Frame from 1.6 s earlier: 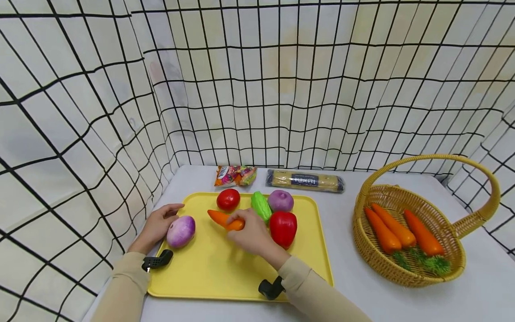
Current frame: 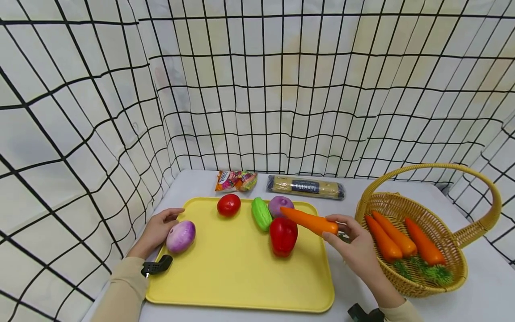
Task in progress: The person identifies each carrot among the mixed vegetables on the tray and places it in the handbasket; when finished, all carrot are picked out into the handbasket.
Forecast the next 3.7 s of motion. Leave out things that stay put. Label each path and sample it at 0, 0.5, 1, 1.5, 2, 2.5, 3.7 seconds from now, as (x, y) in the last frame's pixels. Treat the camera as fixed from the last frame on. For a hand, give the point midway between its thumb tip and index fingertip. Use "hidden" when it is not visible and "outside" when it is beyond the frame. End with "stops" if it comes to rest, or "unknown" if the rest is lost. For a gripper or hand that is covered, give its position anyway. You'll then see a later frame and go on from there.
orange carrot: (311, 223) (342, 222) (378, 220) (406, 220) (406, 218) (394, 223) (390, 233)
right hand: (314, 224) (352, 217) (390, 215) (421, 214) (419, 215) (396, 218) (386, 221)

